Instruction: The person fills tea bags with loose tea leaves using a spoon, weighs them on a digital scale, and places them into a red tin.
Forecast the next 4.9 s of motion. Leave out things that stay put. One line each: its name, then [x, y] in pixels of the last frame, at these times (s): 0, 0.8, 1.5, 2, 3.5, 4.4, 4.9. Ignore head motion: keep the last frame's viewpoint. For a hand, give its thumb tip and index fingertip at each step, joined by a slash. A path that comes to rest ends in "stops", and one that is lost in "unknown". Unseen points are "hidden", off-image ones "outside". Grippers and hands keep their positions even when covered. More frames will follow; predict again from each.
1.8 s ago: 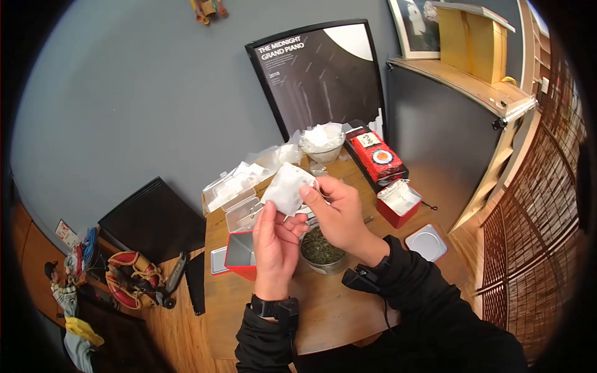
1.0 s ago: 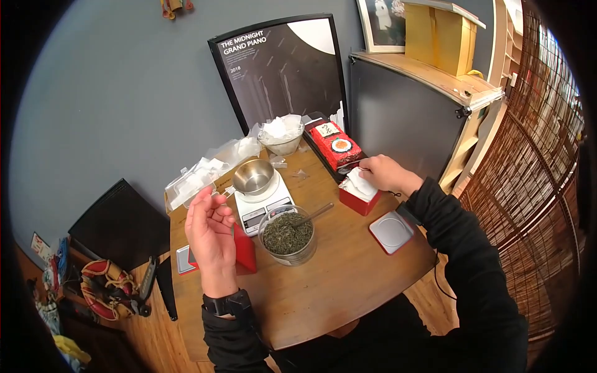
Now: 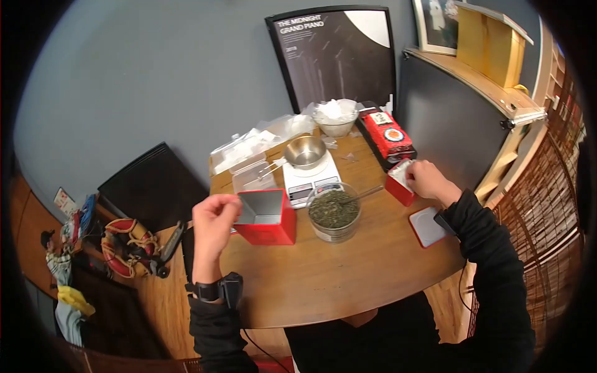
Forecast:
red square tin with silver interior: [265, 217] [272, 222] [265, 220] [263, 232] stops
white drawstring tea bag: hidden hidden hidden hidden hidden [278, 207] [308, 189]
left hand: [233, 203]/[236, 202] [274, 220]/[274, 217] [240, 208]/[243, 205] [234, 216]/[233, 204] [285, 238]/[283, 231] [271, 209]/[262, 209] [294, 190]/[286, 188]
right hand: [410, 180]/[409, 179] [421, 170]/[424, 169] [424, 188]/[432, 193] [359, 255]/[375, 258] [420, 323]/[394, 296] [351, 278]/[365, 266] [317, 196]/[320, 168]

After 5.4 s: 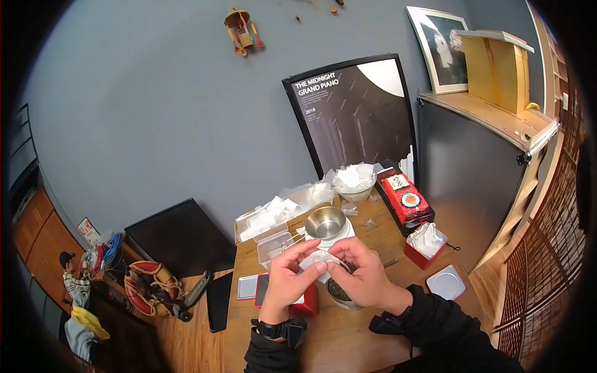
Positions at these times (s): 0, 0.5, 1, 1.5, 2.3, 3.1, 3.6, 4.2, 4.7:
left hand: [322, 264]/[318, 240] [310, 253]/[313, 250] [307, 253]/[310, 250] [317, 256]/[318, 253] [319, 256]/[319, 251] [335, 267]/[326, 249] [330, 269]/[324, 257] [333, 282]/[325, 245] [326, 269]/[323, 244]
right hand: [329, 265]/[330, 250] [334, 260]/[333, 244] [331, 265]/[330, 254] [332, 266]/[332, 258] [330, 266]/[334, 260] [333, 260]/[334, 256] [329, 270]/[329, 255] [330, 263]/[334, 263] [332, 255]/[335, 260]

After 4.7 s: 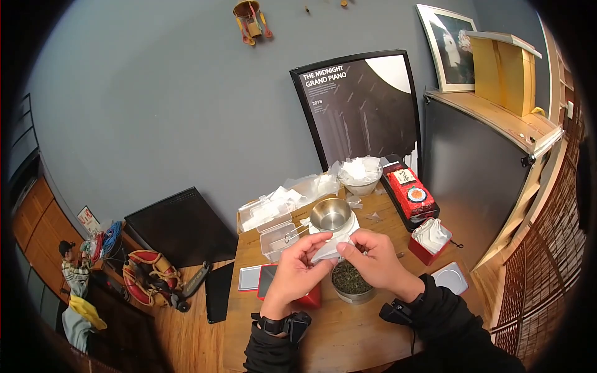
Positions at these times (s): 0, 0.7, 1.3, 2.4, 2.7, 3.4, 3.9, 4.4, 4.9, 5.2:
white drawstring tea bag: [328, 250] [331, 252] [344, 267] [335, 257] [304, 236] [315, 242] [323, 245] [321, 245] [323, 247] [334, 239]
left hand: [333, 260]/[331, 234] [319, 246]/[320, 243] [348, 261]/[344, 261] [331, 246]/[332, 249] [292, 226]/[301, 227] [296, 228]/[302, 231] [303, 232]/[311, 234] [333, 256]/[314, 223] [332, 264]/[318, 224] [338, 265]/[322, 219]
right hand: [341, 245]/[343, 251] [351, 229]/[352, 244] [355, 226]/[356, 233] [351, 238]/[351, 241] [358, 228]/[357, 230] [336, 265]/[330, 245] [332, 266]/[328, 249] [336, 270]/[330, 255] [341, 260]/[335, 245] [345, 248]/[343, 238]

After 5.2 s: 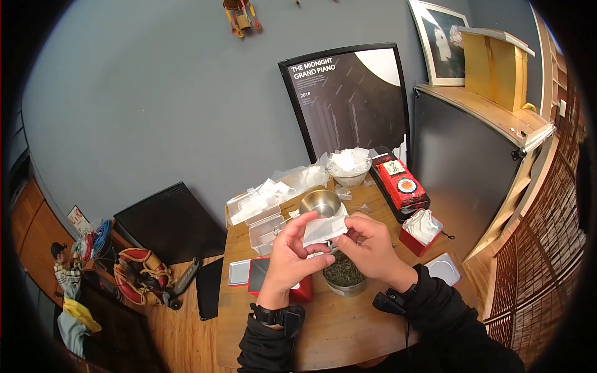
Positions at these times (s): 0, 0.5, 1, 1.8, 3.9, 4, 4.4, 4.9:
white drawstring tea bag: [325, 229] [325, 225] [325, 228] [337, 223] [342, 257] [340, 257] [321, 231] [320, 228]
left hand: [329, 256]/[312, 209] [314, 237]/[314, 213] [296, 228]/[311, 215] [314, 233]/[328, 218] [337, 253]/[336, 252] [335, 251]/[333, 250] [302, 224]/[311, 225] [295, 221]/[311, 221]
right hand: [336, 239]/[334, 228] [337, 234]/[330, 227] [335, 241]/[335, 229] [347, 227]/[343, 227] [351, 218]/[350, 218] unknown

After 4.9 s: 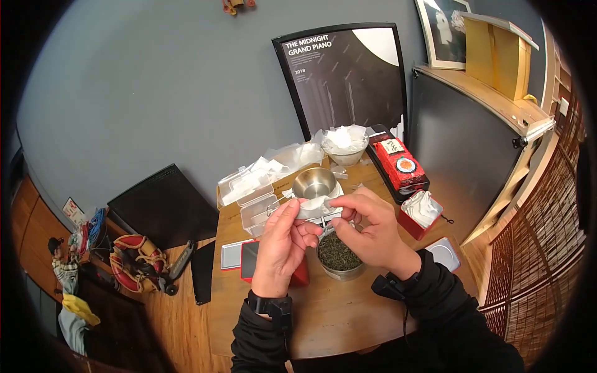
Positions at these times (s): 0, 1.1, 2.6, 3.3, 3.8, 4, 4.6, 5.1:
white drawstring tea bag: [314, 208] [322, 223] [335, 248] [332, 239] [329, 240] [319, 223] [317, 207] [322, 212]
left hand: [288, 200]/[305, 201] [307, 208]/[317, 204] [322, 251]/[331, 236] [321, 249]/[332, 230] [318, 249]/[328, 229] [312, 231]/[312, 211] [303, 225]/[303, 196] [316, 232]/[313, 196]
right hand: [337, 220]/[334, 203] [336, 218]/[331, 216] [356, 190]/[353, 191] [348, 196]/[347, 195] [346, 198]/[344, 199] [346, 199]/[345, 199] [345, 221]/[337, 199] [339, 220]/[337, 207]

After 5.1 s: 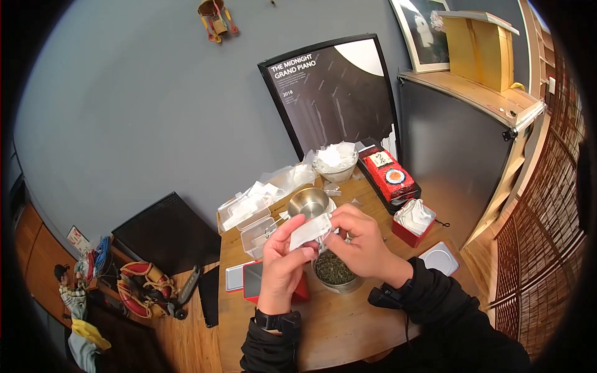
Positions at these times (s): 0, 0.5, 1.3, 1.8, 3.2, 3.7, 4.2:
white drawstring tea bag: [311, 232] [316, 225] [311, 230] [324, 246] [302, 228] [361, 211] [415, 215]
left hand: [307, 251]/[301, 218] [310, 241]/[300, 215] [291, 230]/[295, 222] [309, 243]/[311, 238] [277, 227]/[284, 217] [275, 227]/[281, 217] [245, 226]/[247, 217]
right hand: [326, 238]/[323, 227] [330, 227]/[329, 226] [326, 222]/[322, 230] [336, 213]/[332, 221] [323, 236]/[322, 223] [370, 209]/[370, 211] [427, 208]/[425, 205]

